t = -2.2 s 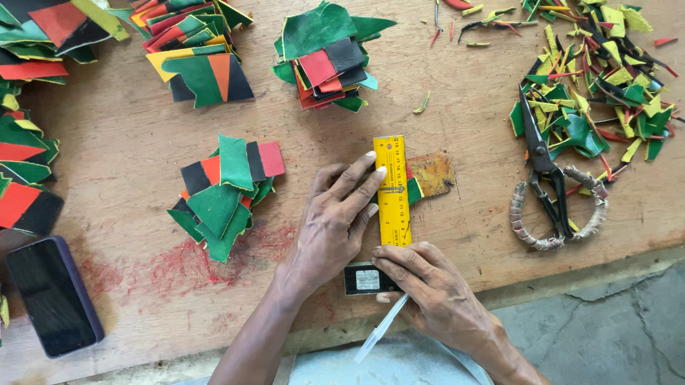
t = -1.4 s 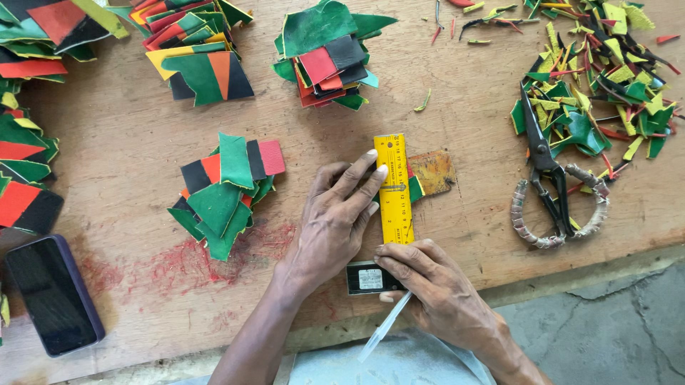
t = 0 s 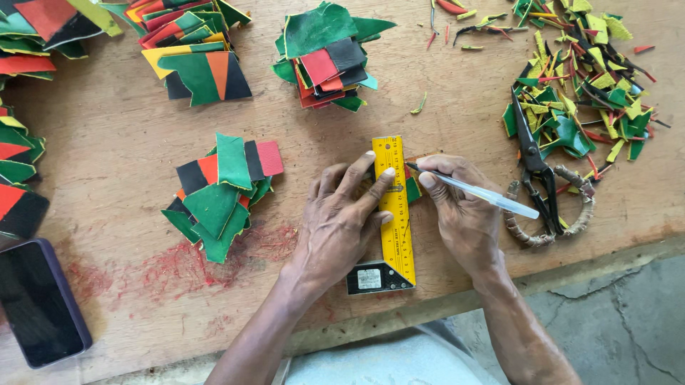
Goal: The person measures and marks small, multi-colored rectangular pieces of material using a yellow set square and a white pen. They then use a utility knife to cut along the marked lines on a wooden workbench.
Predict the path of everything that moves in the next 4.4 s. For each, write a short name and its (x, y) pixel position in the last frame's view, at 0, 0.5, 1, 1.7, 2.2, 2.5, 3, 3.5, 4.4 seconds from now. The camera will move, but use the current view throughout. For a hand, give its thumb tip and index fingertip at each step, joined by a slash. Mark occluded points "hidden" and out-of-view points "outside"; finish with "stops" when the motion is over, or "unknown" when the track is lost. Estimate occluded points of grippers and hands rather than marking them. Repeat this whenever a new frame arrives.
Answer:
yellow set square with black handle: (394, 214) (394, 214) (414, 205) (496, 182) stops
white pen: (473, 190) (473, 253) (395, 280) (471, 273) (494, 228) (433, 145) (429, 148) stops
worn yellow-brown rectangular plate: (405, 181) (405, 181) (405, 181) (405, 181) (405, 181) (421, 185) (428, 175) stops
green patch with side-by-side black and red blocks: (404, 184) (404, 184) (404, 184) (431, 178) (391, 184) (397, 190) stops
left hand: (388, 219)/(391, 173) (388, 220)/(391, 173) (377, 214)/(370, 157) (426, 216)/(409, 140) (389, 221)/(388, 130) (394, 230)/(388, 142) (389, 229)/(395, 175) (387, 230)/(396, 180) (387, 231)/(401, 187)
right hand: (421, 174)/(422, 163) (422, 232)/(422, 221) (398, 294)/(400, 250) (464, 261)/(474, 221) (466, 218)/(471, 180) (415, 176)/(433, 158) (419, 190)/(432, 162) (416, 196)/(434, 161) (416, 196)/(435, 162)

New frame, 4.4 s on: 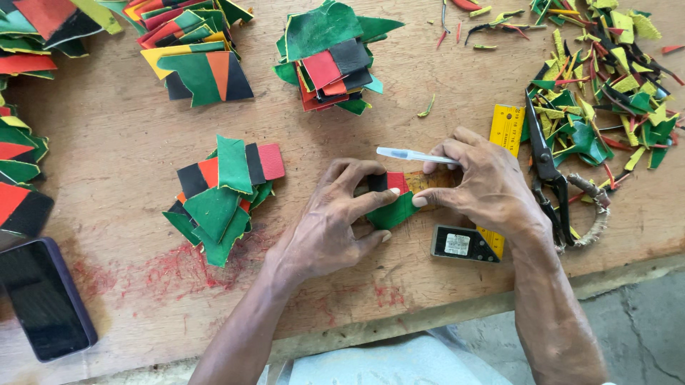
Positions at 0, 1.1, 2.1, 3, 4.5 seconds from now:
white pen: (424, 157) (429, 164) (428, 170) (433, 181) (436, 152)
worn yellow-brown rectangular plate: (426, 188) (397, 201) (402, 200) (400, 193) (412, 142)
green patch with side-by-side black and red blocks: (391, 200) (354, 124) (322, 51) stops
green, black and red striped patch: (249, 164) (249, 164) hidden (272, 157) (353, 189)
left hand: (382, 241)/(397, 197) (334, 100)/(337, 83) (304, 126)/(273, 51) (264, 167)/(257, 141) (343, 224)/(339, 156)
right hand: (413, 205)/(434, 171) (421, 225)/(421, 170) (421, 222)/(428, 168) (421, 216)/(423, 157) (429, 181)/(455, 137)

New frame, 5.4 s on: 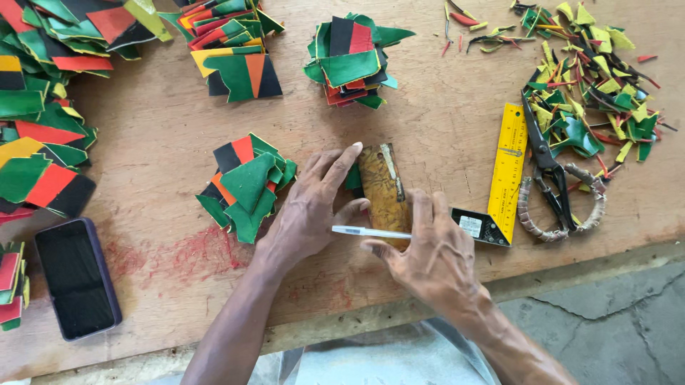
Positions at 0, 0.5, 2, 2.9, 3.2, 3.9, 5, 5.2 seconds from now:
yellow set square with black handle: (506, 176) (506, 176) (471, 192) (395, 214) stops
white pen: (377, 233) (394, 191) (457, 323) (396, 323) (396, 324) stops
worn yellow-brown rectangular plate: (384, 197) (391, 194) (459, 127) stops
green, black and red striped patch: (358, 182) (363, 191) (384, 189) (387, 186) stops
left hand: (366, 206)/(356, 142) (371, 221)/(357, 144) (371, 210)/(371, 171) (363, 193)/(370, 169) (362, 190)/(371, 170) (379, 216)/(379, 173) stops
right hand: (368, 249)/(415, 192) (381, 219)/(428, 166) (460, 279)/(446, 246) (384, 301)/(379, 260) (384, 300)/(381, 260) (378, 301)/(376, 261) stops

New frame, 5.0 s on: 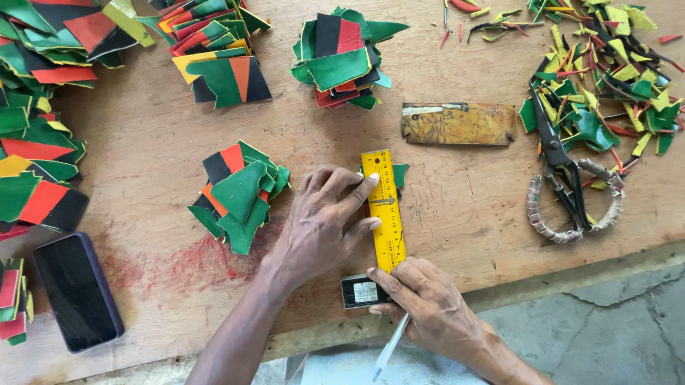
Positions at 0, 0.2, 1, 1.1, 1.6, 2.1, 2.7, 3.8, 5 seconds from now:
white pen: (394, 340) (395, 341) (397, 342) (397, 341) (397, 341) (398, 342) (399, 342) (399, 342) (494, 195)
right hand: (375, 312)/(372, 272) (377, 312)/(373, 272) (378, 313)/(372, 272) (377, 312)/(371, 272) (379, 313)/(372, 272) (378, 314)/(372, 272) (378, 314)/(372, 272) (379, 315)/(372, 273) (445, 195)/(435, 182)

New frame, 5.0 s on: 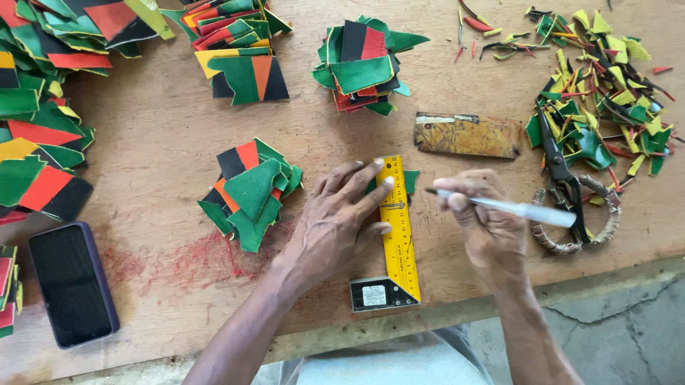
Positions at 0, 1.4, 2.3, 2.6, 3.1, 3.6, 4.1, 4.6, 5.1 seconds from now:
yellow set square with black handle: (397, 231) (397, 231) (460, 219) (458, 222) (458, 222) (398, 226) stops
white pen: (501, 205) (509, 282) (441, 292) (440, 298) (431, 304) (382, 322) stops
green, black and red striped patch: (394, 197) (394, 197) (391, 203) (380, 206) (386, 203) (388, 196) stops
left hand: (386, 230)/(385, 183) (384, 231)/(390, 189) (371, 226)/(386, 158) (383, 247)/(381, 165) (377, 233)/(378, 186) (372, 227)/(377, 179) (371, 222)/(380, 177) stops
right hand: (454, 203)/(445, 190) (443, 266)/(434, 258) (440, 304)/(438, 258) (445, 302)/(436, 260) (437, 303)/(436, 262) (407, 304)/(387, 268) (393, 308)/(379, 271) (383, 308)/(377, 271) (383, 307)/(378, 269)

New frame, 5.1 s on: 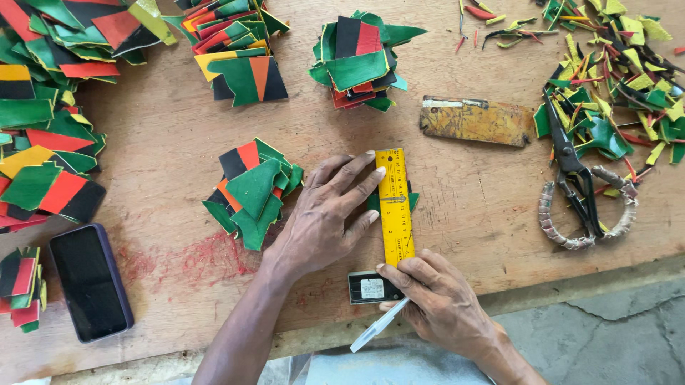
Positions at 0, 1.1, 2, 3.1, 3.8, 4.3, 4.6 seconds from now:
white pen: (383, 322) (383, 321) (500, 208) (470, 188) (467, 241) (481, 214) (470, 189)
left hand: (372, 219)/(378, 173) (377, 223)/(378, 173) (385, 225)/(384, 175) stops
right hand: (386, 305)/(379, 267) (384, 306)/(379, 267) (453, 199)/(443, 183) (428, 182)/(422, 166) (425, 223)/(421, 205) (441, 203)/(435, 187) (431, 183)/(426, 167)

